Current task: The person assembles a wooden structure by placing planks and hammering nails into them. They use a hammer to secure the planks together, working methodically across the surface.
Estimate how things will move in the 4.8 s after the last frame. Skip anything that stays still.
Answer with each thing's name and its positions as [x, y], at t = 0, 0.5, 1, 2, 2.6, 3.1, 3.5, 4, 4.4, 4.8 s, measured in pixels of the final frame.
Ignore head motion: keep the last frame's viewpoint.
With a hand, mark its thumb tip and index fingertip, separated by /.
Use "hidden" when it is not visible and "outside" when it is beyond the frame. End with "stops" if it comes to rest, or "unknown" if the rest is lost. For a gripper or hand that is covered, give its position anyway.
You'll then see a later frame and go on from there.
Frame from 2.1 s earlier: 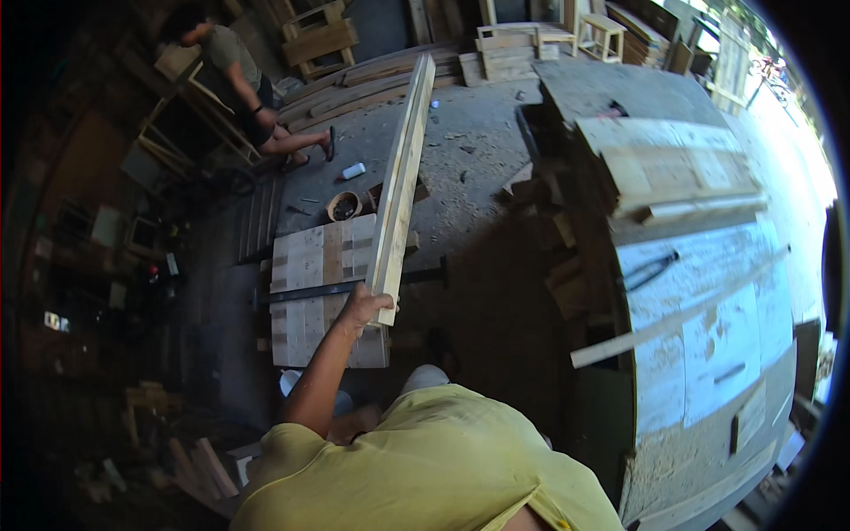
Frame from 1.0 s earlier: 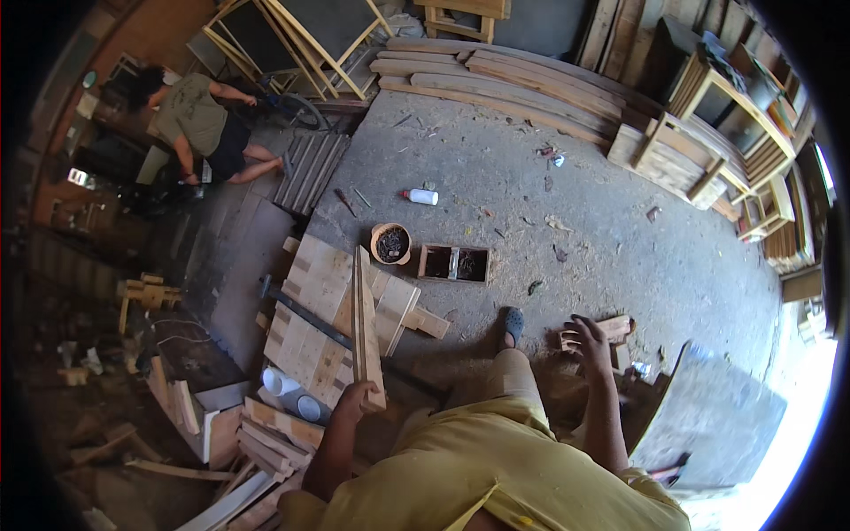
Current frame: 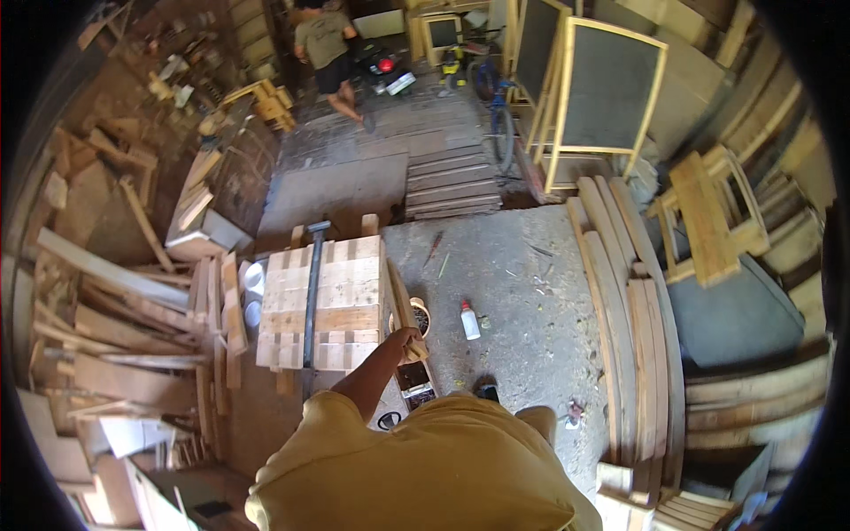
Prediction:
pale wooden slat: [406, 308] [428, 270] [429, 211] [362, 111] [300, 141] [265, 195] [262, 249] [271, 306] stops
wooden slat with dark stains: [400, 311] [424, 270] [426, 201] [382, 128] [312, 161] [272, 203] [296, 225] [326, 218] [330, 218] [339, 217]
left hand: [419, 339]/[407, 338] [459, 314]/[458, 318] [443, 255]/[434, 257] [471, 208]/[470, 216] [325, 156]/[326, 168] [273, 185]/[274, 193] [287, 223]/[295, 225] [318, 221]/[324, 220] [326, 223]/[331, 222] [333, 220]/[342, 220]
right hand: [559, 427]/[551, 429] [636, 285]/[640, 290] [508, 132]/[495, 118] [421, 98]/[415, 95] [347, 127]/[343, 128] [285, 163]/[288, 174] [273, 224]/[269, 230] [279, 276]/[269, 284] [277, 271]/[268, 274] [294, 251]/[284, 257]

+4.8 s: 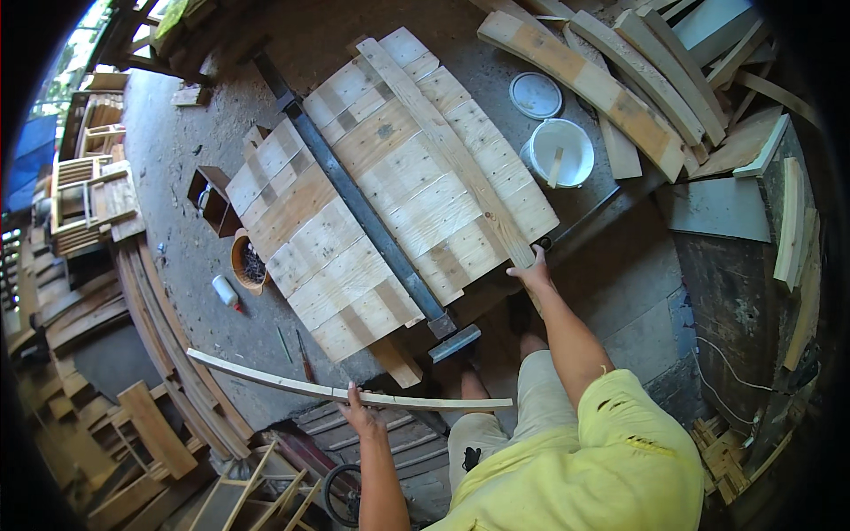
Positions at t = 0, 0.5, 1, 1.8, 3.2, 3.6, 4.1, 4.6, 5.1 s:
wooden slat with dark stains: [343, 394] [336, 412] [315, 367] [305, 262] [300, 264] [310, 269] [297, 259] [300, 243] [300, 243]
left hand: [350, 387]/[343, 388] [360, 403]/[347, 404] [352, 362]/[333, 365] [310, 255]/[286, 263] [381, 341]/[369, 343] [358, 338]/[365, 333] [343, 338]/[351, 333] [457, 420]/[451, 421] [444, 428]/[429, 424]
right hand: [507, 272]/[532, 246] [527, 256]/[542, 238] [531, 263]/[548, 244] [572, 384]/[579, 373] [547, 405]/[552, 400] [559, 412]/[561, 407] [600, 417]/[601, 414] [578, 418]/[580, 413] [574, 417]/[577, 419]

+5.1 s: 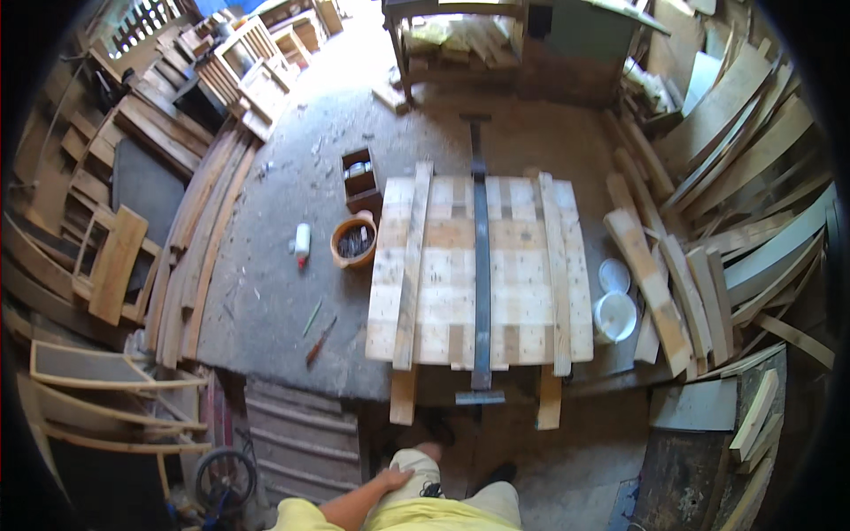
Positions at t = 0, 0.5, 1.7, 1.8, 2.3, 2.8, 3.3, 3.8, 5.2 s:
red-handled claw hammer: hidden hidden hidden hidden outside outside outside outside [177, 353]
left hand: [415, 470]/[394, 464] [400, 480]/[394, 466] [217, 404]/[230, 403] [208, 373]/[212, 386] [216, 200]/[216, 211] [372, 9]/[377, 10] [440, 0]/[448, 3] outside [195, 235]/[203, 244]
right hand: [523, 520]/[523, 526] [500, 480]/[498, 490] [333, 382]/[345, 393] [321, 407]/[332, 422] [293, 160]/[298, 168] [222, 234]/[223, 245] [215, 154]/[213, 165] [201, 157]/[197, 168] [182, 362]/[184, 366]

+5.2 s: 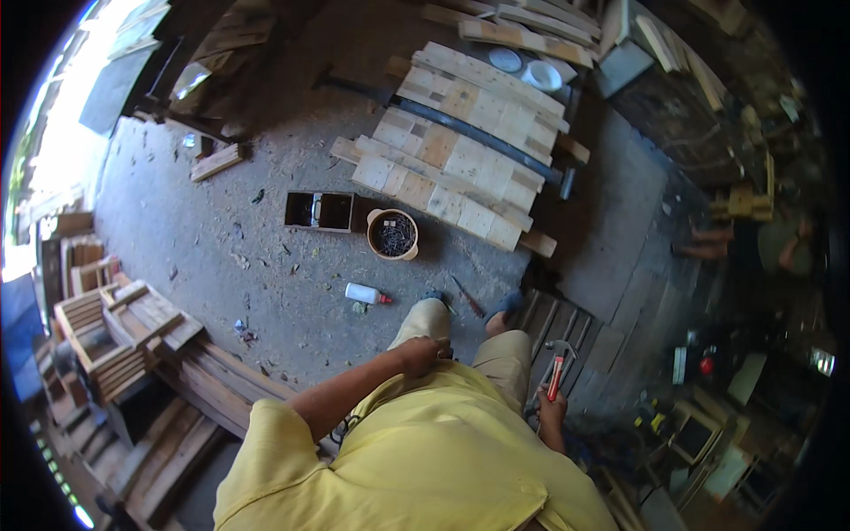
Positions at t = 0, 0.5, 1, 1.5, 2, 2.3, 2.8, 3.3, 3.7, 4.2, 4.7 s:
red-handled claw hammer: [555, 377] [539, 224] [477, 198] stops
metal nail: hidden hidden hidden hidden hidden hidden hidden hidden hidden [376, 233] [408, 197]
left hand: [434, 365]/[443, 356] [495, 333]/[499, 326] [376, 243]/[374, 243] [392, 240]/[390, 239] [387, 250]/[386, 248] [377, 250]/[375, 249] [381, 253]/[378, 249] [392, 240]/[393, 239] [384, 240]/[384, 237] [376, 234]/[375, 232] [407, 203]/[405, 202]
right hand: [541, 389]/[541, 389] [539, 239]/[546, 241] [486, 215]/[489, 194] stops

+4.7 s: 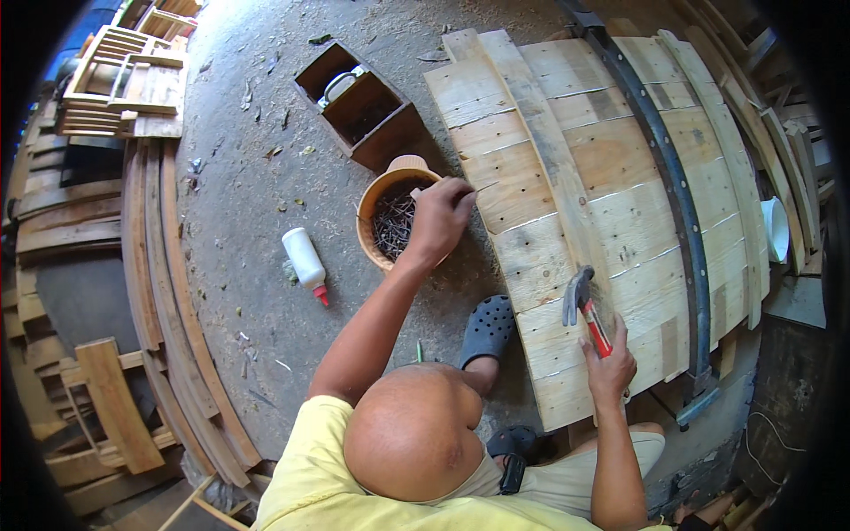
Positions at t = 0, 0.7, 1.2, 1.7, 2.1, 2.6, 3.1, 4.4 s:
red-handled claw hammer: [594, 327] [596, 262] [539, 215] [547, 213] [555, 215] [622, 318] [648, 333] [646, 331]
metal nail: [485, 187] [511, 178] [509, 186] [511, 183] [514, 181] [497, 175] [432, 168] [593, 218]
left hand: [473, 196]/[471, 193] [504, 214]/[490, 180] [501, 217]/[491, 184] [500, 217]/[491, 183] [504, 218]/[493, 184] [500, 185]/[495, 180] [436, 178]/[434, 169] [593, 228]/[597, 223]
right hand: [585, 343]/[619, 314] [588, 308]/[594, 286] [550, 253]/[558, 220] [556, 253]/[562, 223] [555, 255]/[564, 224] [591, 357]/[624, 333] [614, 376]/[644, 349] [623, 374]/[639, 357]

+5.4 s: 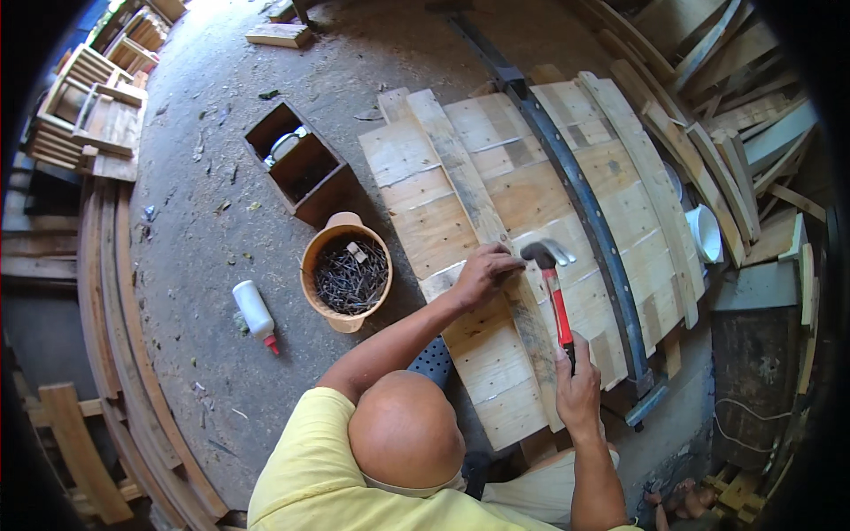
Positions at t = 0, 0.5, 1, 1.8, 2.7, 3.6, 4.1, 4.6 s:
red-handled claw hammer: [558, 305] [559, 308] [653, 356] [745, 443] [778, 448] [748, 457] [631, 395] [536, 322]
left hand: [513, 272]/[519, 265] [512, 270]/[521, 262] [531, 194]/[527, 166] [523, 189]/[517, 163] [526, 191]/[521, 166] [526, 190]/[522, 163] [535, 189]/[531, 163] [531, 190]/[524, 166]
right hand: [562, 350]/[569, 333] [558, 355]/[566, 339] [595, 391]/[598, 364] [672, 426]/[656, 399] [718, 415]/[697, 384] [702, 432]/[664, 391] [603, 406]/[595, 370] [550, 355]/[549, 352]

